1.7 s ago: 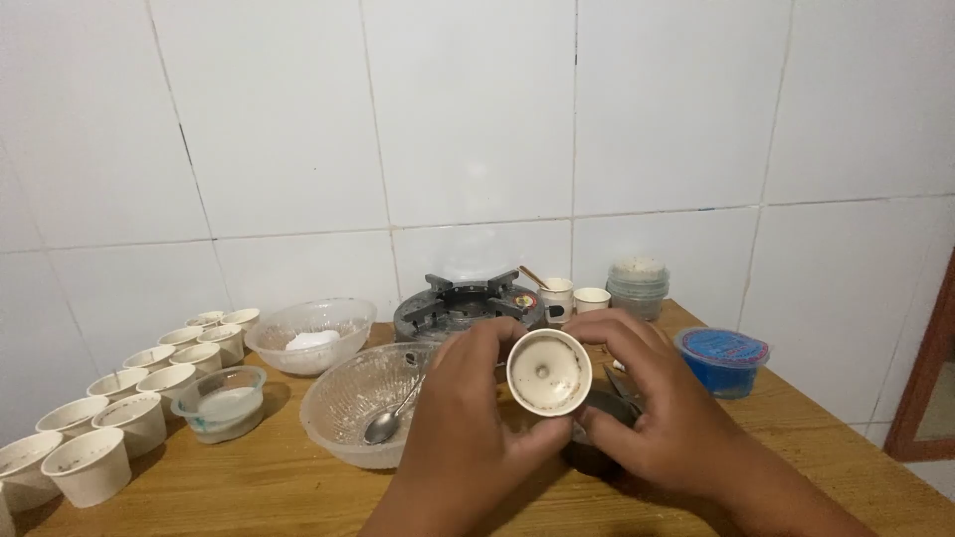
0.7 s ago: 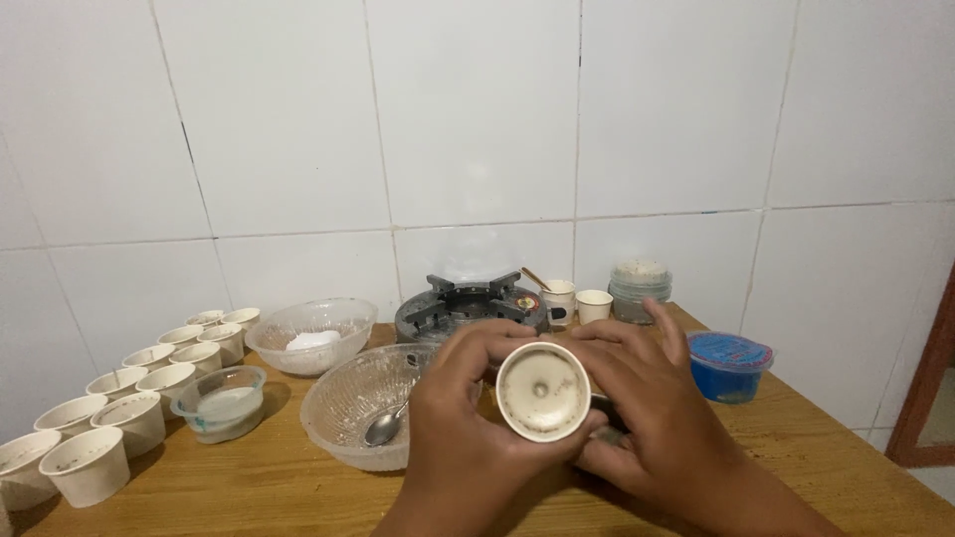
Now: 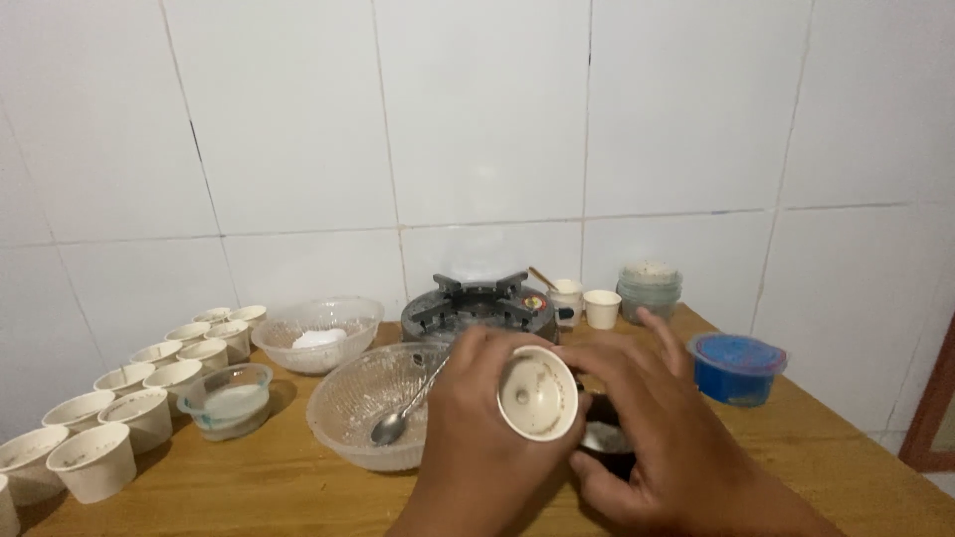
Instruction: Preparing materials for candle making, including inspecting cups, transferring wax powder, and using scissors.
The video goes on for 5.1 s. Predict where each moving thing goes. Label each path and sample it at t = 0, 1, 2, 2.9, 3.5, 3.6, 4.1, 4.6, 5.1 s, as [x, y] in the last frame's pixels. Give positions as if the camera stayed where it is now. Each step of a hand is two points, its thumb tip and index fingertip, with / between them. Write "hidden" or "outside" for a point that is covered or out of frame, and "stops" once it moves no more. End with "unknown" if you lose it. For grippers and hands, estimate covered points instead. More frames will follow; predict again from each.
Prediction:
white paper cup with wax and wick: [536, 394] [540, 389] [536, 397] [528, 392] [526, 380] [532, 374] [534, 389] [520, 387] [541, 379]
left hand: [583, 395]/[556, 358] [595, 410]/[562, 339] [592, 415]/[532, 374] [578, 407]/[553, 364] [583, 406]/[540, 346] [553, 402]/[536, 324] [560, 406]/[558, 377] [555, 398]/[540, 373] [579, 410]/[542, 361]
right hand: [577, 452]/[552, 353] [583, 438]/[560, 352] [582, 429]/[567, 342] [580, 439]/[559, 348] [582, 440]/[557, 348] [574, 439]/[552, 350] [579, 453]/[550, 355] [577, 453]/[549, 354] [585, 413]/[569, 332]

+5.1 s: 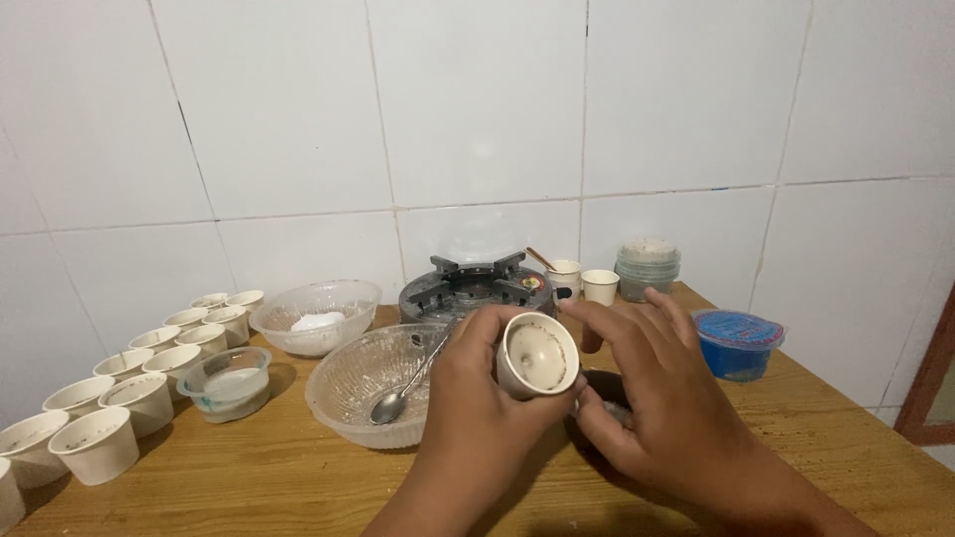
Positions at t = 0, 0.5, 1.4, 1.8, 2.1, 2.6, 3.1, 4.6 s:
white paper cup with wax and wick: [537, 357] [531, 366] [535, 368] [530, 368] [524, 368] [535, 375] [535, 383] [540, 355]
left hand: [575, 387]/[538, 339] [580, 388]/[525, 344] [590, 391]/[530, 358] [582, 390]/[514, 363] [562, 381]/[510, 363] [577, 398]/[561, 351] [572, 401]/[565, 365] [582, 401]/[558, 322]
right hand: [581, 389]/[565, 309] [600, 400]/[562, 320] [590, 401]/[558, 323] [593, 403]/[556, 326] [594, 407]/[555, 329] [596, 409]/[558, 324] [594, 406]/[555, 325] [589, 402]/[575, 303]

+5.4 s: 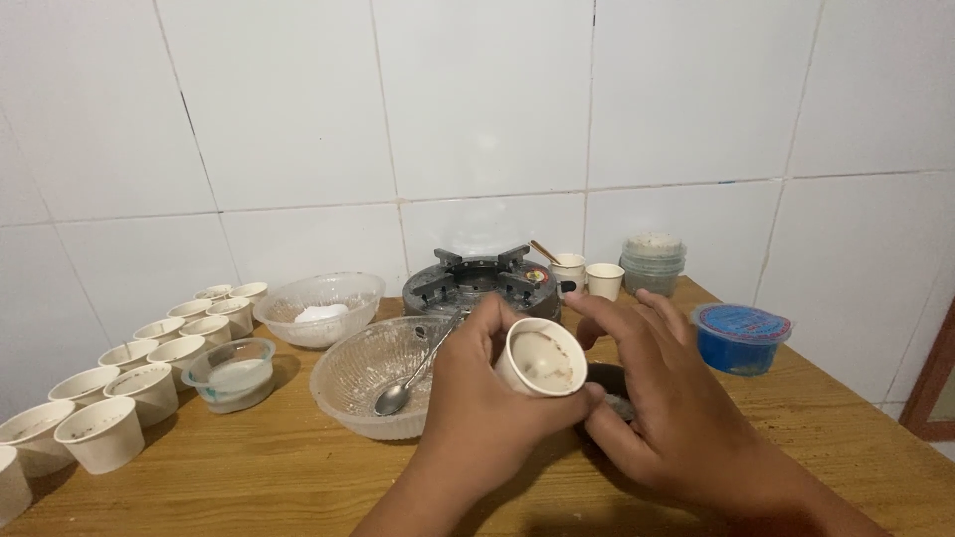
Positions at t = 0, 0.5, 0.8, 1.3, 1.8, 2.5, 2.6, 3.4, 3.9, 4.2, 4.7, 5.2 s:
white paper cup with wax and wick: [542, 358] [522, 343] [522, 352] [523, 345] [527, 359] [528, 358] [529, 360] [525, 347] [526, 360] [527, 343] [534, 356] [533, 352]
left hand: [597, 394]/[532, 353] [585, 364]/[539, 315] [576, 375]/[525, 349] [587, 375]/[535, 313] [586, 385]/[518, 358] [571, 386]/[559, 345] [572, 391]/[557, 350] [576, 374]/[545, 319] [565, 389]/[525, 357] [586, 374]/[536, 315] [587, 388]/[530, 354] [593, 380]/[544, 330]
right hand: [593, 392]/[571, 301] [589, 398]/[570, 305] [592, 396]/[568, 305] [595, 403]/[566, 308] [594, 398]/[564, 310] [585, 397]/[563, 310] [586, 398]/[563, 309] [584, 400]/[556, 321] stops

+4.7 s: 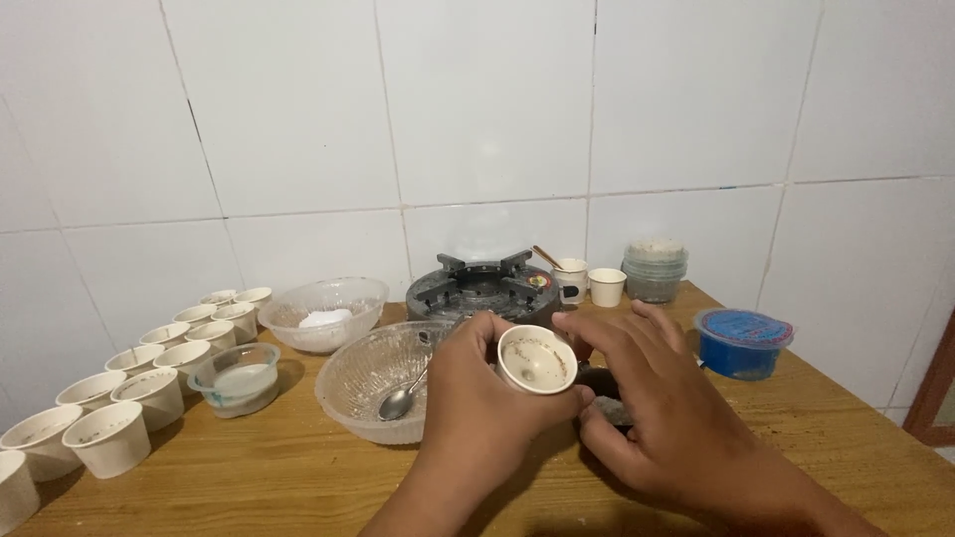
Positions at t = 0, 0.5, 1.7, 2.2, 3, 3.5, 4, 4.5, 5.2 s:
left hand: [590, 393]/[533, 359] [595, 385]/[547, 336] [576, 356]/[551, 322] [589, 381]/[528, 344] [602, 378]/[572, 305] [604, 380]/[564, 339] [600, 380]/[548, 354] [568, 377]/[559, 321] [579, 372]/[560, 344]
right hand: [584, 401]/[560, 324] [584, 401]/[560, 324] [583, 406]/[557, 323] [586, 406]/[560, 321] [583, 407]/[577, 307] [584, 406]/[576, 305] [578, 405]/[571, 309] [582, 407]/[570, 311] [576, 404]/[566, 315]

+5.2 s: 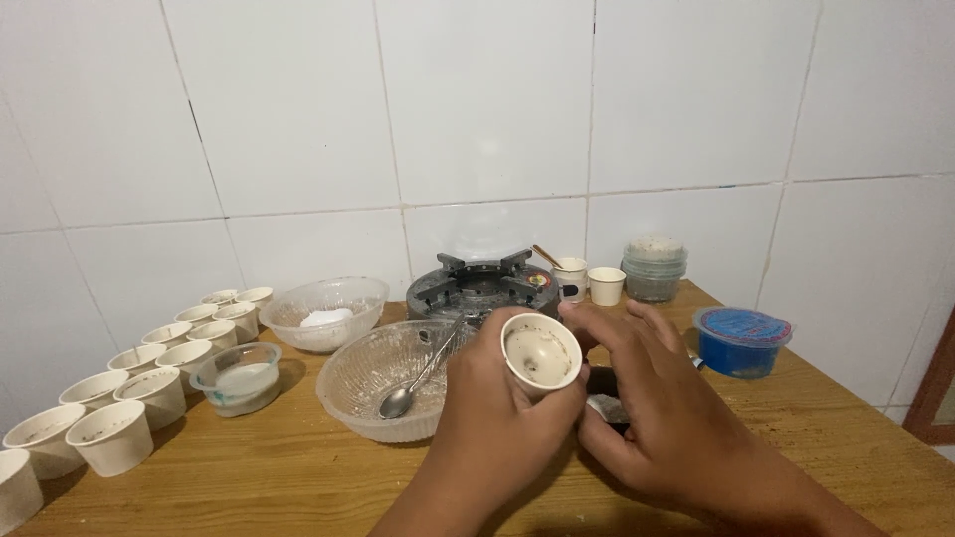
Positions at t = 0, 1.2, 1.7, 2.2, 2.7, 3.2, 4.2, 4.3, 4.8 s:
white paper cup with wax and wick: [540, 355] [544, 356] [539, 360] [531, 337] [533, 344] [535, 343] [538, 350] [537, 351] [554, 332]
left hand: [578, 369]/[559, 342] [564, 384]/[547, 334] [567, 382]/[557, 348] [564, 351]/[532, 314] [574, 354]/[539, 323] [573, 349]/[544, 321] [610, 380]/[567, 341] [608, 382]/[568, 337] [599, 362]/[571, 302]

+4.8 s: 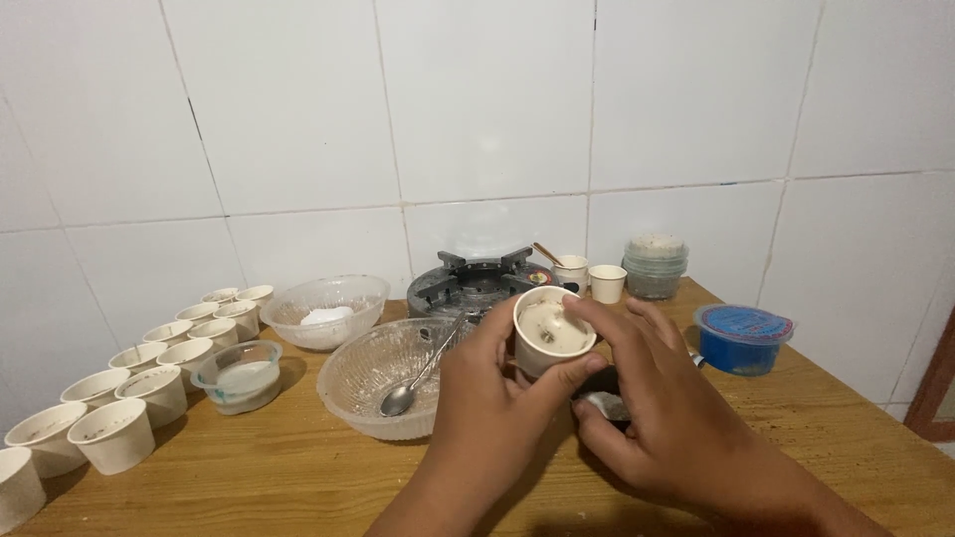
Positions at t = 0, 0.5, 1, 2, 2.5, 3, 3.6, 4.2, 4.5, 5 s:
white paper cup with wax and wick: [554, 330] [556, 340] [546, 341] [546, 336] [579, 324] [618, 356] [612, 337] [610, 321] [527, 265] [70, 405]
left hand: [599, 359]/[571, 299] [598, 378]/[558, 284] [593, 373]/[535, 282] [595, 362]/[524, 322] [614, 355]/[596, 327] [638, 372]/[626, 320] [630, 358]/[607, 266] [633, 334]/[602, 264] [554, 291]/[523, 215] [92, 415]/[43, 411]
right hand: [579, 401]/[568, 303] [579, 390]/[572, 291] [606, 382]/[613, 241] [636, 306]/[607, 277] [682, 276]/[646, 278] [681, 281]/[650, 278] [733, 261]/[639, 261] [757, 268]/[685, 250] [716, 275]/[656, 270] [591, 310]/[573, 304]

